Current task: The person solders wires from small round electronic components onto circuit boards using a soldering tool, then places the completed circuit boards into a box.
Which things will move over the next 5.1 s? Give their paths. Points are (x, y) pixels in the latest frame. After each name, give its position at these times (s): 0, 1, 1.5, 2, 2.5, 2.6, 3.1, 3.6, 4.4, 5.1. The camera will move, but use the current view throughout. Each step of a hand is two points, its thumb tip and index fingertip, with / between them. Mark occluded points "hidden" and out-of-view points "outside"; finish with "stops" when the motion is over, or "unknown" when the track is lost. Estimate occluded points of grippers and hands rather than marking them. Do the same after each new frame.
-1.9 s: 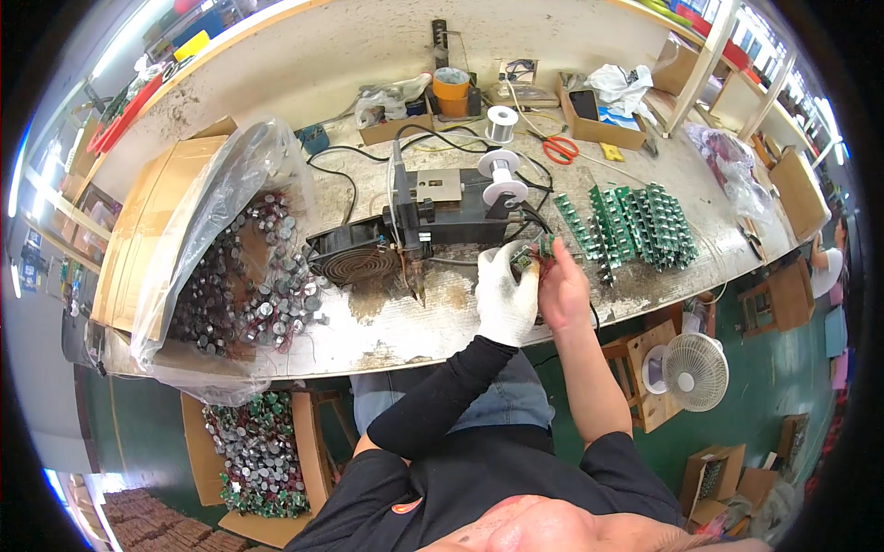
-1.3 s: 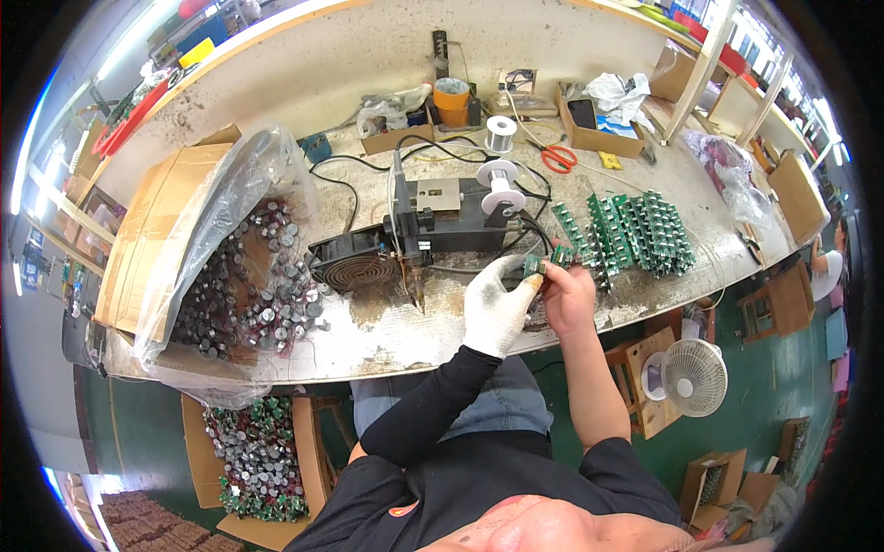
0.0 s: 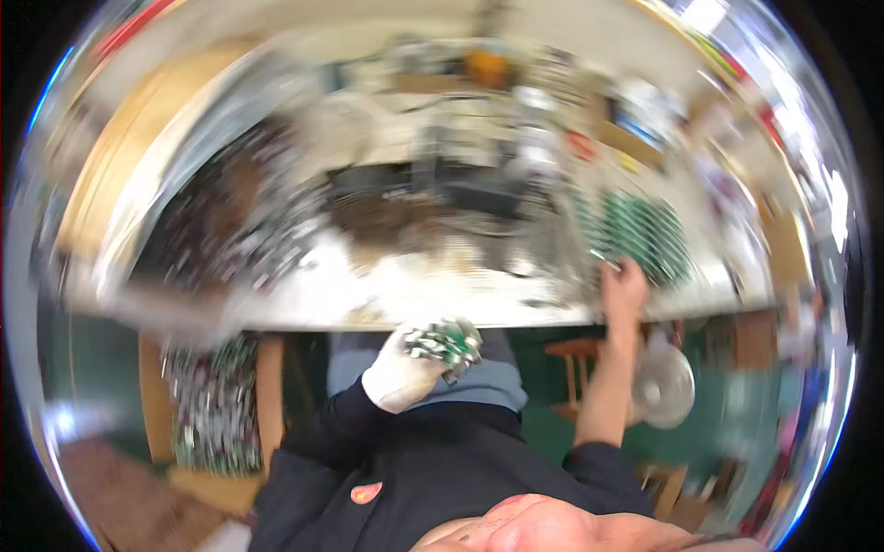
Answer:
long green circuit board strip: hidden hidden (630, 245) (546, 292) (547, 289) (549, 290) (553, 298) (531, 315) (463, 313) (463, 308)
left hand: (466, 343)/(479, 335) (197, 354)/(187, 352) (285, 331)/(267, 309) (270, 267)/(265, 261) (234, 235)/(243, 227) (237, 228)/(242, 215) (215, 215)/(226, 203) (396, 272)/(390, 266) (440, 276)/(443, 283) (435, 274)/(439, 279)
right hand: (609, 266)/(618, 264) (626, 261)/(641, 259) (639, 276)/(644, 272) (565, 277)/(557, 263) (550, 277)/(565, 254) (545, 279)/(559, 253) (553, 290)/(565, 259) (531, 310)/(543, 274) (469, 309)/(474, 275) (468, 304)/(475, 268)

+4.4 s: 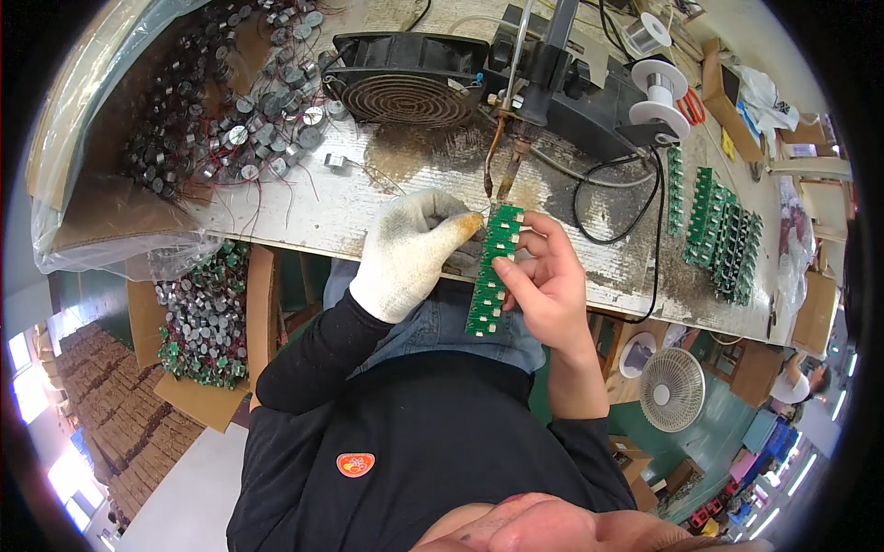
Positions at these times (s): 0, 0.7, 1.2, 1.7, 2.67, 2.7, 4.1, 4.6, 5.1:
long green circuit board strip: (495, 269) (496, 266) (493, 271) (498, 270) (517, 244) (517, 243) (520, 245) (512, 252) (496, 254)
left hand: (472, 216)/(474, 222) (466, 212)/(470, 216) (470, 218)/(471, 221) (471, 222)/(470, 222) (336, 177)/(340, 148) (333, 177)/(338, 150) (379, 186)/(361, 154) (453, 228)/(448, 218) (470, 223)/(467, 220)
right hand: (503, 265)/(517, 218) (503, 262)/(522, 211) (500, 268)/(517, 219) (504, 267)/(521, 217) (516, 251)/(545, 192) (517, 250)/(545, 192) (519, 252)/(548, 194) (510, 264)/(539, 201) (496, 269)/(525, 198)

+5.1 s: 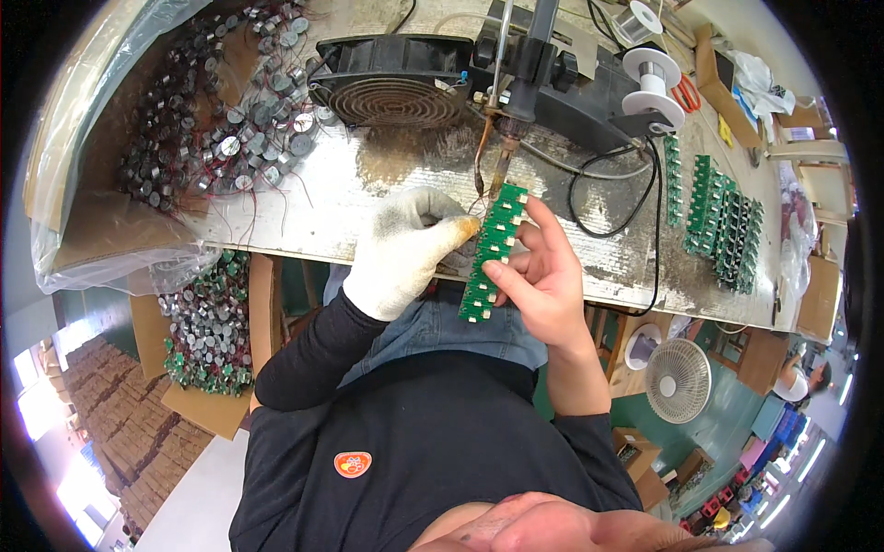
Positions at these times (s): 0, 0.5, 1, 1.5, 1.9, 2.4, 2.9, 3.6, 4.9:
long green circuit board strip: (493, 253) (493, 247) (491, 253) (490, 249) (489, 253) (491, 254) (490, 254) (509, 237) (496, 238)
left hand: (465, 223)/(462, 220) (462, 217)/(459, 217) (461, 221)/(460, 228) (462, 216)/(459, 218) (461, 223)/(459, 223) (466, 222)/(464, 222) (467, 220)/(466, 223) (321, 149)/(296, 138) (434, 226)/(439, 219)
right hand: (494, 268)/(520, 195) (491, 262)/(521, 189) (491, 266)/(518, 195) (490, 262)/(520, 191) (488, 266)/(517, 196) (490, 269)/(520, 197) (490, 269)/(518, 199) (511, 245)/(534, 184) (490, 268)/(527, 189)

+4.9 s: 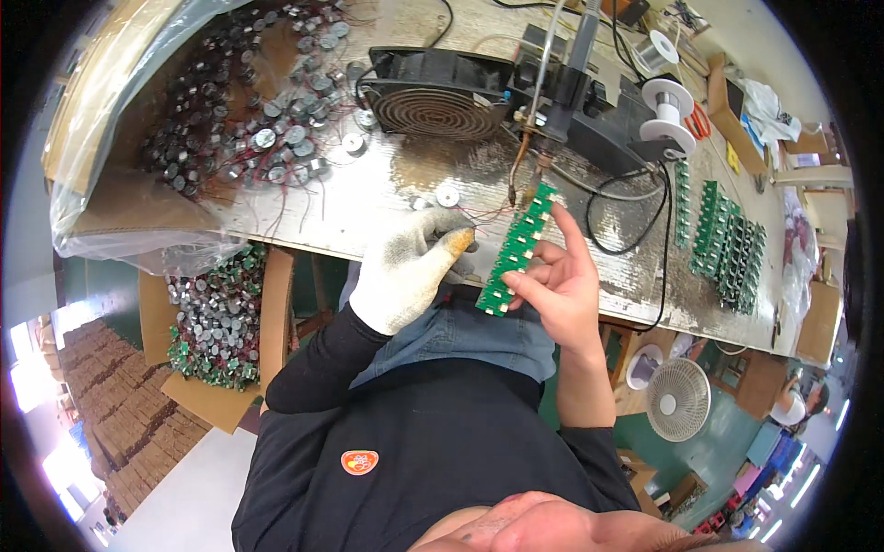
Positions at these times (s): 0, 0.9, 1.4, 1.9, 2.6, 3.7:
long green circuit board strip: (518, 250) (519, 241) (521, 243) (517, 247) (513, 248) (536, 230)
left hand: (463, 234)/(466, 228) (489, 222)/(492, 221) (491, 222)/(494, 222) (488, 227)/(489, 228) (484, 224)/(486, 228) (371, 192)/(350, 182)
right hand: (512, 277)/(549, 205) (512, 274)/(552, 198) (512, 275)/(551, 201) (510, 282)/(549, 205) (507, 282)/(545, 205) (534, 254)/(564, 198)

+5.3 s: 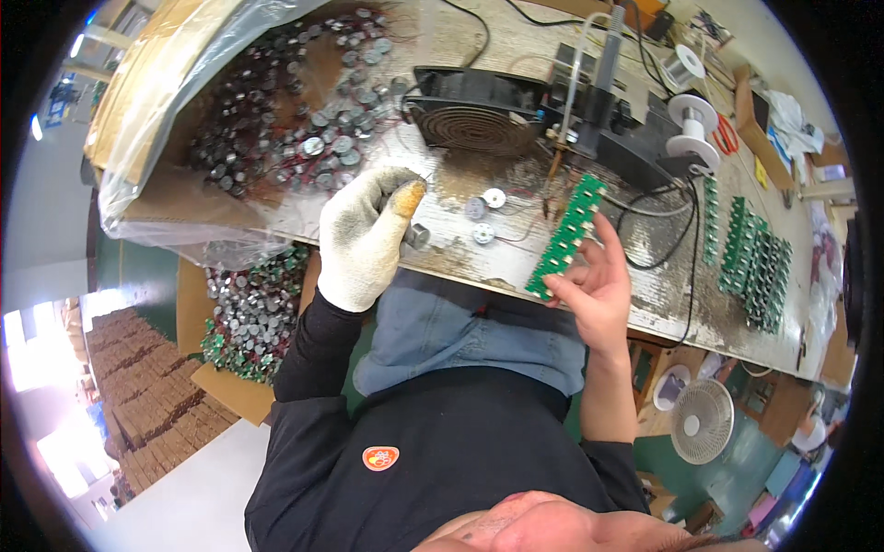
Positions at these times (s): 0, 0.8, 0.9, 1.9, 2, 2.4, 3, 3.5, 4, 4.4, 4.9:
round silver component with wires: (416, 236) hidden hidden hidden hidden hidden hidden (466, 220) (467, 221) (467, 221) hidden
round silver component with wires: (424, 180) (424, 180) (424, 180) (424, 180) (424, 180) (424, 180) (424, 180) (419, 187) (386, 213) hidden hidden
left hand: (419, 187)/(420, 183) (530, 245)/(527, 244) (530, 245)/(528, 243) (524, 239)/(524, 242) (525, 236)/(526, 240) (532, 232)/(531, 235) (474, 235)/(459, 210) (411, 206)/(401, 201) (384, 182)/(371, 175) (424, 199)/(422, 184) (518, 249)/(518, 245)
right hand: (552, 278)/(591, 212) (547, 285)/(576, 224) (548, 285)/(576, 224) unknown

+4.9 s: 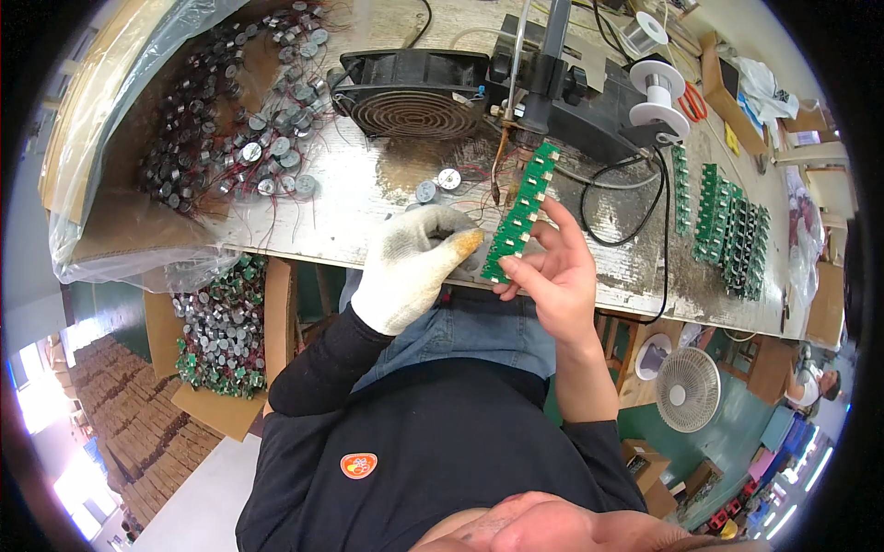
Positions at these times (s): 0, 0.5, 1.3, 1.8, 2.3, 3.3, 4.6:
round silver component with wires: (449, 179) (451, 173) (463, 170) stops
round silver component with wires: (427, 192) (431, 185) (442, 185) stops
left hand: (471, 238)/(472, 232) (482, 223)/(480, 222) (480, 230)/(478, 224) (483, 232)/(481, 227) (481, 229)/(481, 227) (323, 199)/(300, 184) (462, 244)/(460, 232)

